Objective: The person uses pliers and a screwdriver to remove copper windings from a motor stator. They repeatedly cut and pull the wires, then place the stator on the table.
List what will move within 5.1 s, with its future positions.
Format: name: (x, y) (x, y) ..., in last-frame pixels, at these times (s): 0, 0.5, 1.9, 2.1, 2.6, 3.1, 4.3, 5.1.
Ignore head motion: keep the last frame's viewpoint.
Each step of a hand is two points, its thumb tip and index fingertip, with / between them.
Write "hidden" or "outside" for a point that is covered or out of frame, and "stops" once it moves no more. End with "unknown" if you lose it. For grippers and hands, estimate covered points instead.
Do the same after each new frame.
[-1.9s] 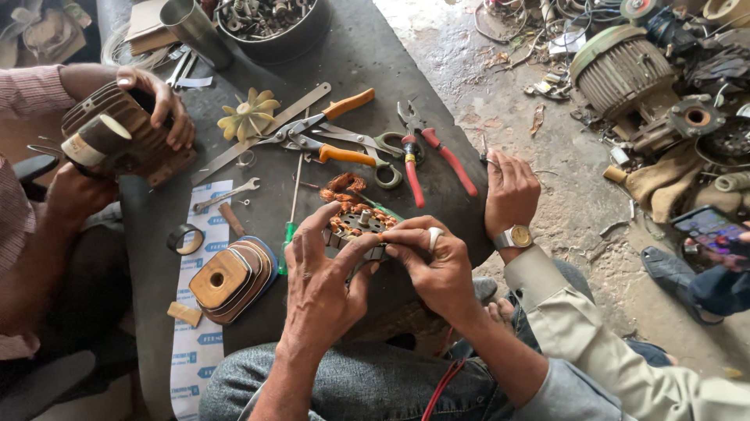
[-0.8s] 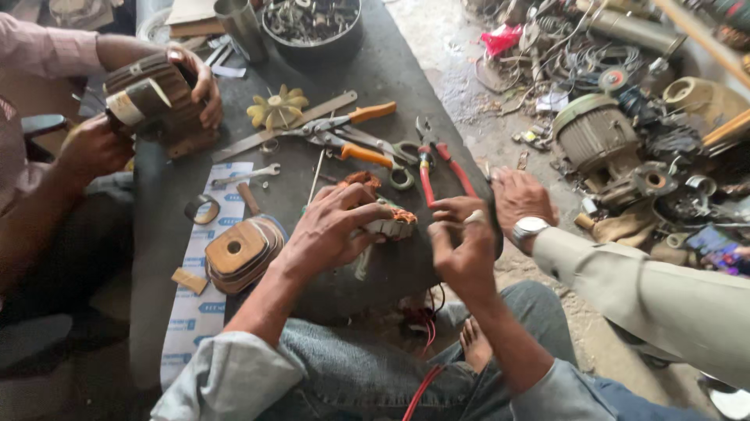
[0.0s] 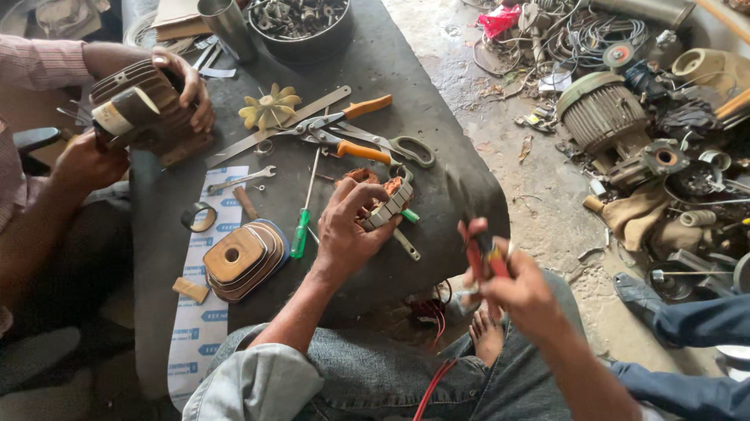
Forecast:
motor stator with copper windings: (384, 203) (389, 204) (400, 206) (394, 211) (385, 222) (384, 238) (415, 244) (406, 230)
red-handled pliers: (476, 240) (434, 278) (518, 278) (495, 220) (444, 170) stops
left hand: (397, 218)/(385, 198) (399, 220)/(388, 200) (410, 219)/(393, 199) (401, 228)/(385, 206) (401, 231)/(378, 212) (398, 250)/(364, 233) (418, 263)/(407, 231) (413, 240)/(393, 223)
right hand: (488, 284)/(470, 255) (445, 327)/(435, 300) (513, 319)/(516, 289) (513, 256)/(509, 226) (437, 256)/(435, 228) (431, 219)/(426, 202) (397, 205)/(374, 168) (416, 243)/(417, 228)

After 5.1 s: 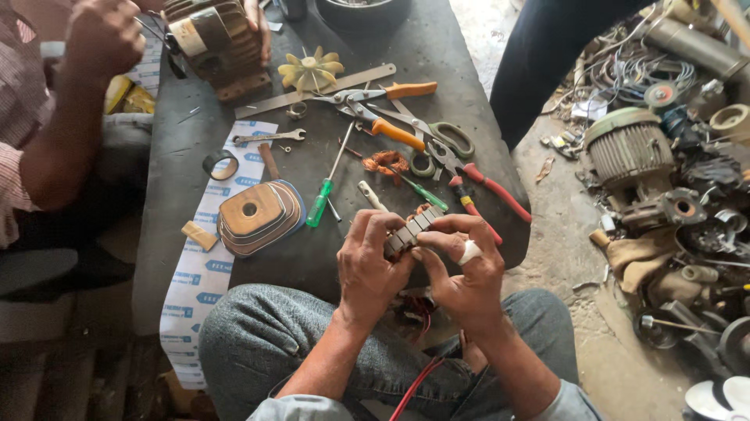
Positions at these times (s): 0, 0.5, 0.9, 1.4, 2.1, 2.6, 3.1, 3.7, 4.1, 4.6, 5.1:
motor stator with copper windings: (411, 232) (399, 217) (391, 219) (394, 220) (401, 217) (403, 227) (401, 230) (403, 222) (406, 215) (398, 244) (392, 238)
left hand: (416, 243)/(399, 221) (410, 231)/(374, 211) (387, 222)/(373, 190) (389, 226)/(367, 188) (385, 219)/(361, 192) (361, 215)/(354, 199) (336, 220)/(347, 201) (354, 230)/(348, 198) (378, 241)/(366, 208) (370, 274)/(371, 217) (377, 273)/(343, 208)
right hand: (419, 247)/(424, 233) (443, 262)/(441, 256) (436, 238)/(441, 208) (422, 205)/(423, 197) (423, 200)/(424, 195) (426, 210)/(426, 204) (421, 219)/(422, 209) (438, 207)/(437, 201) (439, 214)/(441, 210) (437, 251)/(437, 217) (441, 266)/(440, 212)

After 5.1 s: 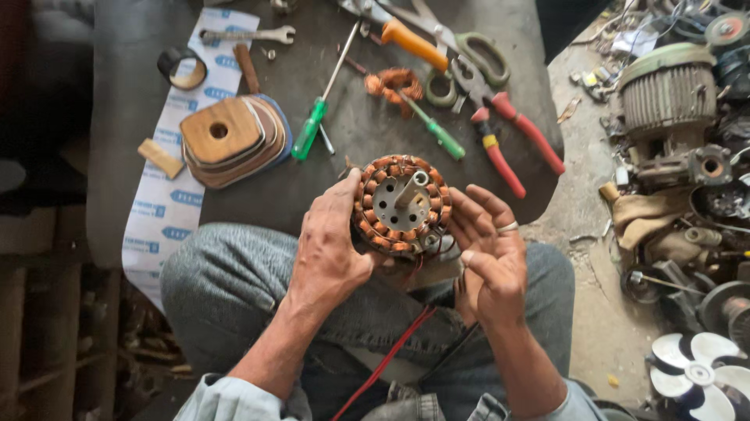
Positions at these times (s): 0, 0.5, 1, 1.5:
motor stator with copper windings: (401, 207) (405, 182) (415, 186) (415, 186)
left hand: (384, 252)/(352, 170) (394, 236)/(347, 157) (384, 251)/(330, 185) (383, 244)/(385, 242)
right hand: (465, 257)/(472, 189) (451, 249)/(463, 195) (447, 287)/(446, 274) (440, 287)/(437, 279)

